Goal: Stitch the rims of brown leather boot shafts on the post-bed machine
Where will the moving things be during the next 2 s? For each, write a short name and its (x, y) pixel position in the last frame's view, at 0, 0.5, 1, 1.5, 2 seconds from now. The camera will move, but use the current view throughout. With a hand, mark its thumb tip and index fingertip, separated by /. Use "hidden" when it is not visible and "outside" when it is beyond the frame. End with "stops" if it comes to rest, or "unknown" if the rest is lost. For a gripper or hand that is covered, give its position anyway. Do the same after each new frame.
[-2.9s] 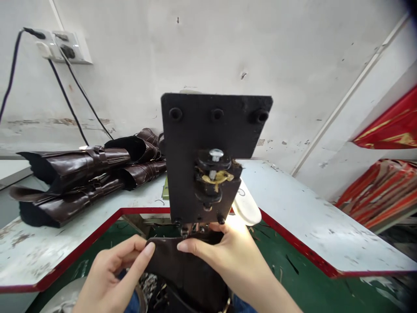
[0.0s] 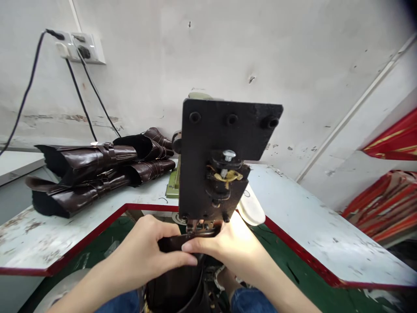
brown leather boot shaft: (175, 280) (174, 273) outside outside outside
left hand: (192, 260)/(186, 250) (170, 249)/(156, 271) outside outside outside
right hand: (187, 244)/(190, 215) (194, 245)/(214, 258) (210, 285)/(213, 284) (246, 289)/(241, 291) (227, 267)/(224, 273)

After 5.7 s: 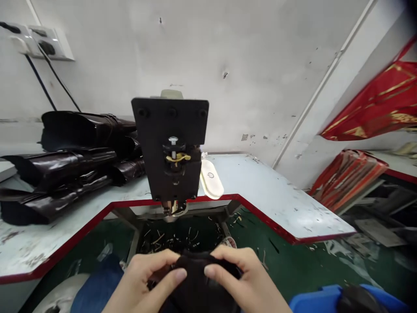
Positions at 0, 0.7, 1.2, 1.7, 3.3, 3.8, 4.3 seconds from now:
brown leather boot shaft: (194, 283) (185, 252) (184, 244) (178, 245) (183, 239) (167, 244) (169, 249)
right hand: (207, 267)/(211, 278) (189, 229)/(197, 243) (183, 215)/(192, 218) (184, 219)/(189, 212) unknown

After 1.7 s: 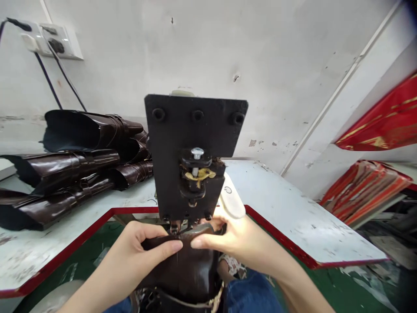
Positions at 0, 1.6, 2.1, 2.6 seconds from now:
brown leather boot shaft: (184, 270) (191, 264) (170, 267) (173, 275)
left hand: (183, 241)/(177, 255) (171, 243)/(154, 270) unknown

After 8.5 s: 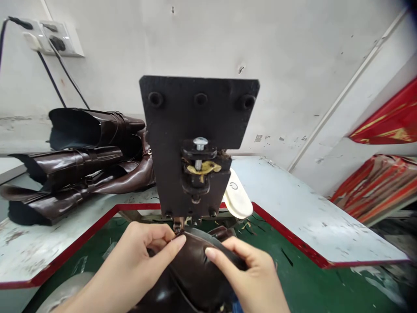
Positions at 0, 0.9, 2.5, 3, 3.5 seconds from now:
brown leather boot shaft: (194, 274) (185, 267) (190, 263) (166, 266) (177, 271)
left hand: (187, 235)/(168, 266) (184, 239)/(180, 256) (177, 236)/(159, 263) (143, 231)/(141, 232) (178, 240)/(160, 259)

